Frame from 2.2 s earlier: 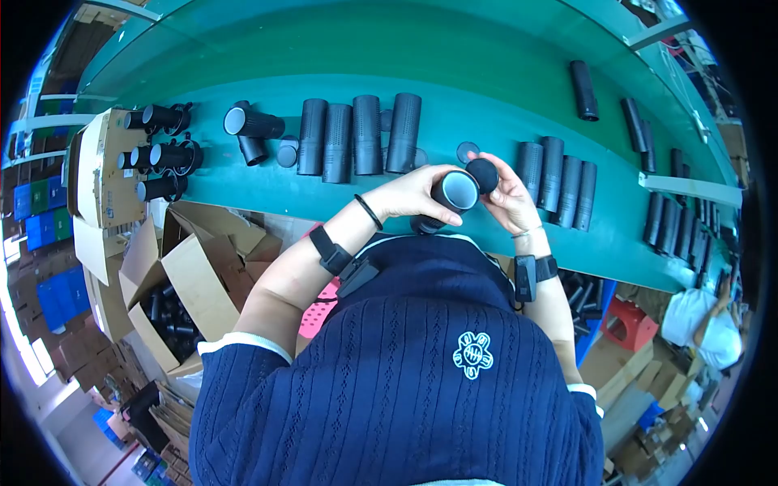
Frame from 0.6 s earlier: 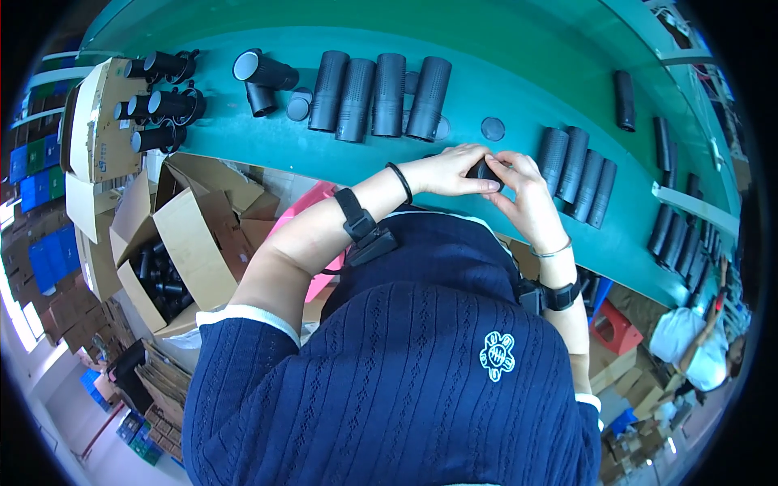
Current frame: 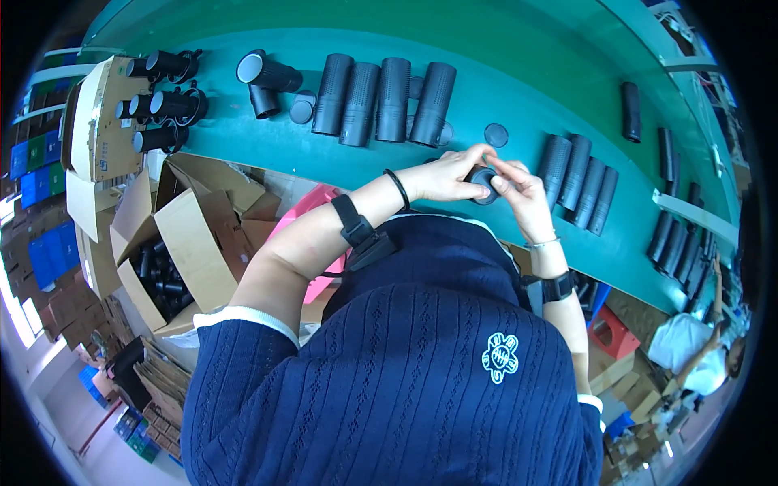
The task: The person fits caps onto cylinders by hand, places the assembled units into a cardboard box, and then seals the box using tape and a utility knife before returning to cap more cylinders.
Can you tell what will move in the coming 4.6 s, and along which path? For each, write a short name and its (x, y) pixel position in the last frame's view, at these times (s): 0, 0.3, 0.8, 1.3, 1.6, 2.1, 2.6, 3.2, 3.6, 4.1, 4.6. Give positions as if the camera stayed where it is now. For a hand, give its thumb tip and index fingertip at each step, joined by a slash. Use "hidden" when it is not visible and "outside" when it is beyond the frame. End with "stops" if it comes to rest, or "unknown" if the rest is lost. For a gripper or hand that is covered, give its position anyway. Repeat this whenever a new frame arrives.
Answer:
black plastic cylinder: (477, 182) (475, 162) (537, 116) (587, 58) (618, 77) stops
black plastic cylinder: (553, 170) (553, 170) (553, 170) (553, 170) (549, 178) (496, 180) (497, 177) (484, 168) (452, 175) (471, 165) (475, 165)
left hand: (489, 195)/(494, 159) (484, 200)/(495, 145) (456, 91)/(475, 92) (430, 119)/(439, 118) (490, 139)/(493, 138) (484, 209)/(503, 166) (493, 208)/(502, 161) (487, 196)/(486, 158) (474, 205)/(474, 170) (486, 167)/(483, 144) (479, 156)/(483, 142)
right hand: (493, 179)/(489, 157) (481, 180)/(473, 164) (498, 172)/(514, 121) (570, 88)/(591, 78) (538, 169)/(557, 139) (513, 181)/(505, 159) (509, 177)/(507, 157) (496, 182)/(496, 156) (492, 192)/(486, 168) (495, 158)/(484, 139) (488, 159)/(486, 134)

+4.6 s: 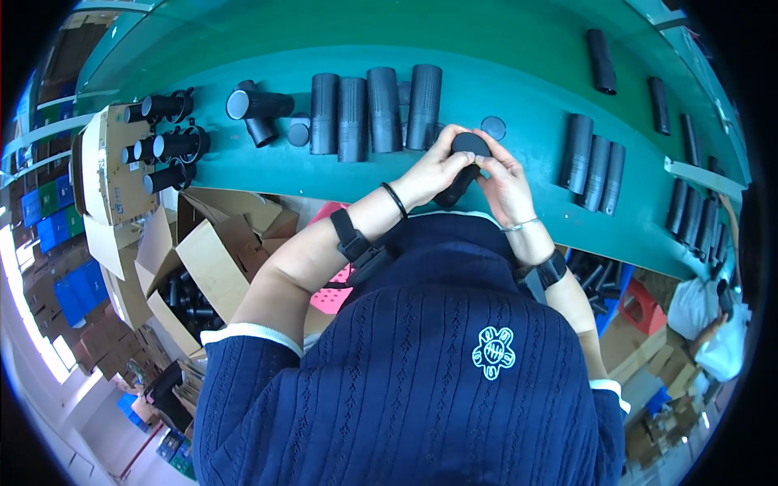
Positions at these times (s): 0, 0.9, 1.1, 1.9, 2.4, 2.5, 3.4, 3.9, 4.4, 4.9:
black plastic cylinder: (462, 169) (473, 167) (482, 139) (566, 40) stops
black plastic cylinder: (576, 153) (576, 153) (576, 153) (579, 148) (488, 172) (480, 173) (484, 187) (476, 181) (474, 177) (468, 175)
left hand: (471, 155)/(474, 139) (480, 174)/(478, 139) (460, 125)/(451, 99) (450, 139)/(457, 136) (484, 205)/(495, 154) (476, 204)/(485, 156) (483, 218)/(490, 167) (478, 203)/(483, 157) (478, 195)/(473, 157) (476, 187)/(473, 153)
right hand: (481, 157)/(476, 130) (480, 188)/(490, 142) (479, 179)/(488, 132) (563, 144)/(594, 116) (511, 179)/(505, 149) (501, 175)/(492, 152) (501, 176)/(493, 160) (481, 204)/(484, 155) (478, 194)/(480, 147) (484, 177)/(476, 150)

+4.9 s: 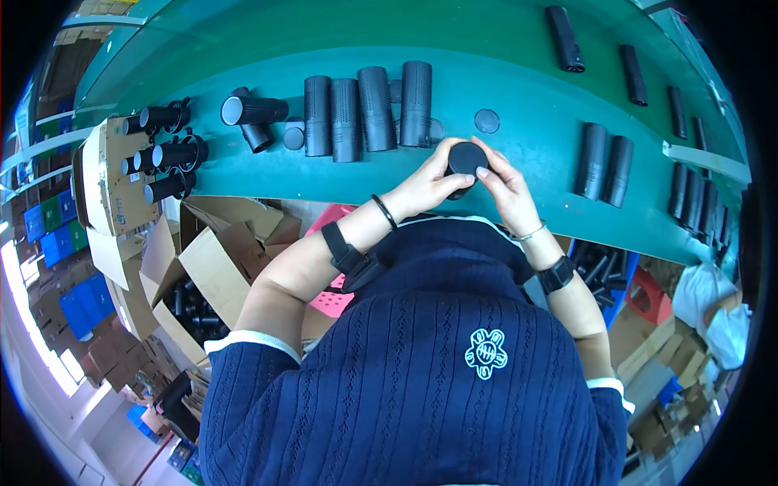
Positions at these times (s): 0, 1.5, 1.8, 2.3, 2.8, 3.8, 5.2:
black plastic cylinder: (463, 168) (579, 41) stops
black plastic cylinder: (591, 160) (580, 163) (497, 163) (479, 183) (486, 168) (448, 140) (494, 9)
black plastic cylinder: (617, 171) (617, 171) (617, 171) (617, 171) (617, 171) (617, 171) (483, 170)
left hand: (473, 181)/(470, 147) (459, 136)/(465, 128) (503, 189)/(511, 142) (484, 215)/(492, 159) (501, 192)/(493, 149) (400, 100)/(441, 86) (488, 202)/(502, 155)
right hand: (481, 171)/(472, 144) (573, 162)/(604, 145) (503, 184)/(514, 147) (501, 178)/(493, 164) (505, 168)/(497, 147) (471, 173)/(474, 113) (497, 185)/(501, 154)

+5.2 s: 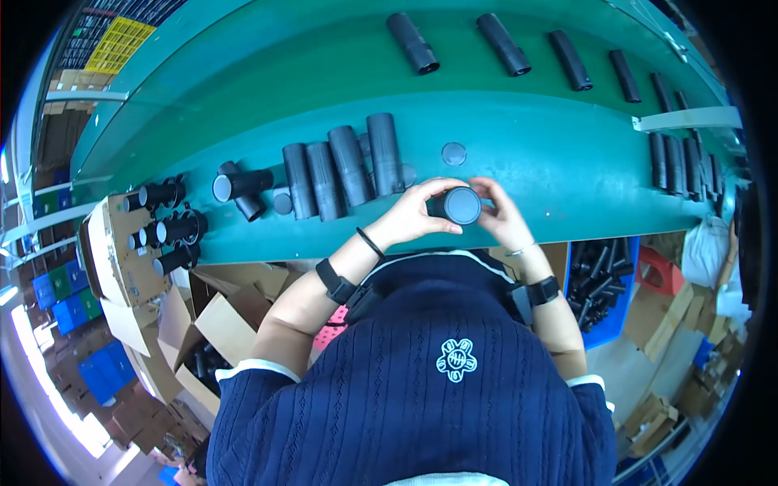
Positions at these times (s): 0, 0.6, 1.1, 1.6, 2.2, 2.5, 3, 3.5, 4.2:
black plastic cylinder: (453, 205) (439, 204) (429, 213) (405, 198) (357, 53) (358, 61) stops
round black cap: (453, 153) (453, 153) (453, 153) (453, 153) (455, 154) (456, 154) (409, 146) (409, 146) hidden
left hand: (462, 235)/(467, 187) (452, 231)/(445, 181) (440, 225)/(439, 193) (357, 162)/(391, 159) (317, 221)/(329, 210) (328, 216)/(341, 206) (429, 249)/(439, 245) (501, 331)/(501, 331) (528, 311)/(525, 312)
right hand: (471, 215)/(469, 184) (462, 201)/(453, 185) (445, 202)/(440, 195) (438, 234)/(425, 177) (368, 78)/(375, 48) (459, 153)/(470, 139) (482, 298)/(485, 291) (485, 367)/(485, 363) (495, 325)/(492, 327)

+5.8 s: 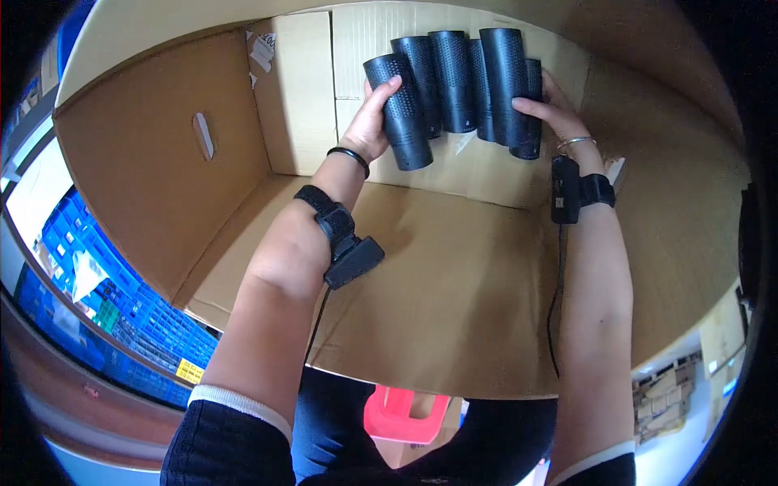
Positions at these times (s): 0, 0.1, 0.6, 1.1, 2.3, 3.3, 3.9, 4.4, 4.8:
bunch of black cylinders: (453, 95) (460, 94) (455, 110) (497, 337) (111, 426) (105, 401) (101, 395) stops
left hand: (397, 75)/(397, 72) (400, 76)/(409, 79) (403, 83)/(427, 85) (378, 443)/(470, 327) (121, 428)/(115, 409) (134, 426)/(135, 413) outside outside outside
right hand: (516, 101)/(536, 58) (509, 99)/(526, 56) (505, 98)/(480, 93) (576, 386)/(552, 279) (92, 444)/(94, 422) (67, 396)/(51, 375) outside outside outside

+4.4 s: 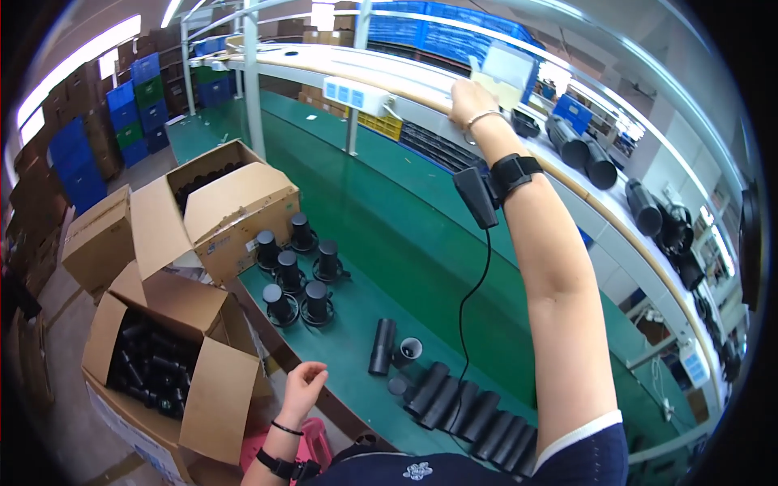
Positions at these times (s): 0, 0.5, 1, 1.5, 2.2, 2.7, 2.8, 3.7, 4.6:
yellow utility knife: hidden (571, 317) outside outside outside outside outside outside outside
left hand: (328, 373)/(327, 368) (452, 418)/(460, 412) outside outside outside outside unknown
right hand: (446, 116)/(456, 106) (575, 337)/(577, 331) outside outside outside outside outside outside outside

